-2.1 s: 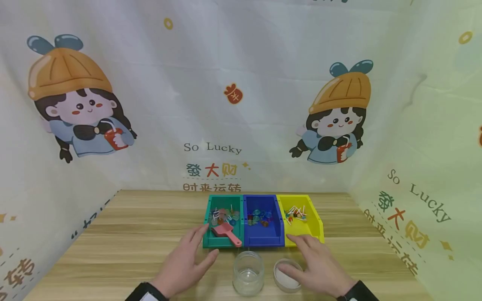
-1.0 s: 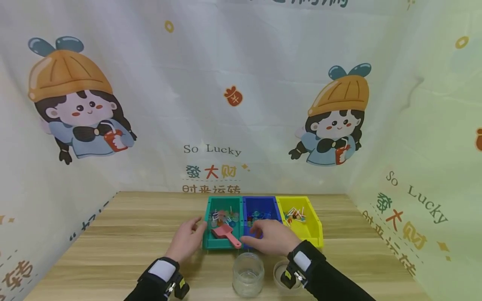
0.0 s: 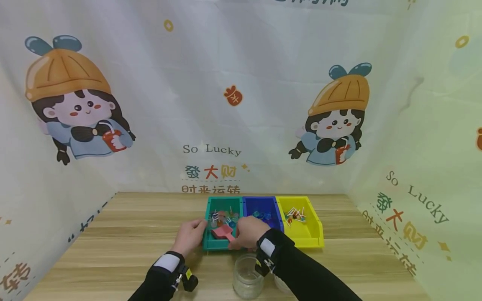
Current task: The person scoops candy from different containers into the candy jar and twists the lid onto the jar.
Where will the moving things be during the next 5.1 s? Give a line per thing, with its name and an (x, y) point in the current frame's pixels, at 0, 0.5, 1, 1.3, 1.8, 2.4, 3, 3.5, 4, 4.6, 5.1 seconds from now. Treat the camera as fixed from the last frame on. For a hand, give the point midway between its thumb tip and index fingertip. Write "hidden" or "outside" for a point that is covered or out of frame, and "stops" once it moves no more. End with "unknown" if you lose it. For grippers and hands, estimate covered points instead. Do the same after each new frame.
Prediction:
small pink plastic scoop: (224, 232) (225, 233) (229, 234) (225, 231) (221, 226) (220, 224) (221, 224) (220, 224) (220, 221) (221, 218) (222, 216)
right hand: (230, 241) (233, 232) (233, 224) (230, 225) (224, 225) (223, 221) (224, 216) (223, 223) (223, 217) unknown

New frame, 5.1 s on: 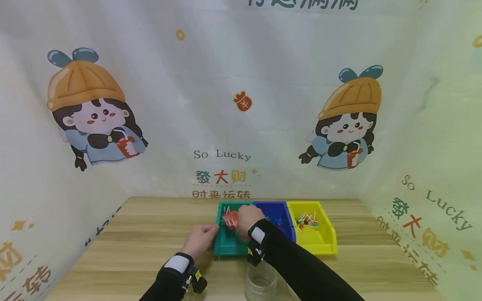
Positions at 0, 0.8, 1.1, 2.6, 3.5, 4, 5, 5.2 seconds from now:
small pink plastic scoop: (232, 221) (237, 218) (238, 218) (255, 223) (280, 234) (292, 242) (288, 257) (287, 261)
scoopful of small lollipops: (229, 217) (233, 214) (234, 214) (243, 220) (267, 227) (278, 235) (272, 257) (270, 262)
left hand: (215, 223) (215, 223) (215, 223) (213, 218) (244, 247) (253, 263) (255, 267) (256, 267)
right hand: (235, 223) (240, 227) (242, 226) (263, 225) (288, 233) (301, 240) (298, 249) (296, 249)

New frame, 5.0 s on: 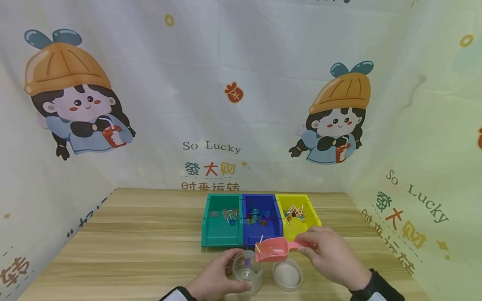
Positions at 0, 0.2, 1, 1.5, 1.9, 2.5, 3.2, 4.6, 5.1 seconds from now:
small pink plastic scoop: (275, 249) (274, 252) (271, 249) (269, 249) (270, 250) (269, 252) (267, 240) (271, 219) (268, 224)
scoopful of small lollipops: (259, 248) (257, 253) (248, 271) stops
left hand: (243, 258) (243, 259) (243, 259) (242, 259) (243, 260) (236, 242) (217, 211) (204, 211) (205, 213)
right hand: (285, 241) (283, 241) (279, 238) (277, 237) (278, 238) (280, 240) (280, 237) (277, 224) (272, 223)

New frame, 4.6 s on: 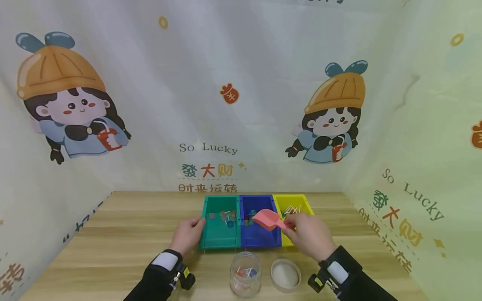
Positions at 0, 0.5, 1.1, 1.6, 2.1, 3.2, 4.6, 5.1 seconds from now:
small pink plastic scoop: (269, 220) (266, 225) (263, 227) (255, 223) (251, 219) (250, 218) (253, 212) (257, 207)
scoopful of colorful candies: (251, 217) (251, 217) (251, 217) (251, 216) (248, 213) (248, 212) (251, 208) (254, 205)
right hand: (275, 224) (269, 224) (265, 221) (257, 220) (250, 217) (250, 217) (254, 215) (258, 215)

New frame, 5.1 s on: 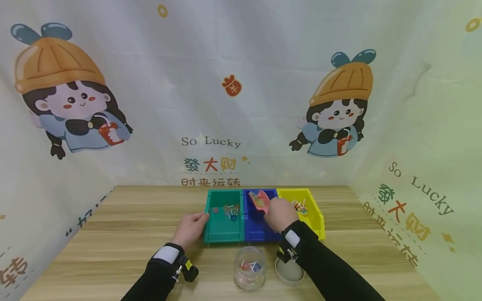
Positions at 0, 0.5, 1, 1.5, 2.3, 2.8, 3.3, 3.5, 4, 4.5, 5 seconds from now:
small pink plastic scoop: (261, 202) (266, 206) (272, 208) (277, 209) (284, 217) (285, 225) (280, 235) (277, 240) (271, 248) stops
scoopful of colorful candies: (258, 200) (261, 203) (267, 205) (271, 206) (276, 215) (276, 224) (270, 235) (267, 243) (261, 257) (248, 266) (248, 266)
left hand: (206, 211) (203, 208) (199, 204) (207, 210) (230, 239) (241, 253) (245, 255) stops
right hand: (261, 209) (267, 215) (274, 218) (280, 217) (290, 223) (293, 229) (288, 234) (285, 236) (276, 235) (276, 233) (280, 235)

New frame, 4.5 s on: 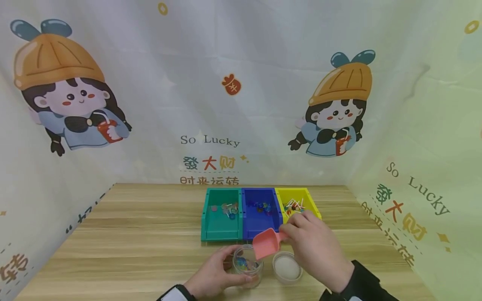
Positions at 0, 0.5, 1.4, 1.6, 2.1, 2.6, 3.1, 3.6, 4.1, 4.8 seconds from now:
small pink plastic scoop: (268, 243) (271, 244) (274, 229) (279, 221) (292, 207) (305, 206) (307, 217) (298, 222) (291, 212) (290, 211)
left hand: (244, 254) (243, 252) (223, 216) (215, 208) (200, 200) (200, 203) (204, 208) stops
right hand: (274, 232) (278, 233) (283, 222) (287, 216) (299, 206) (308, 205) (307, 214) (299, 218) (286, 211) (287, 211)

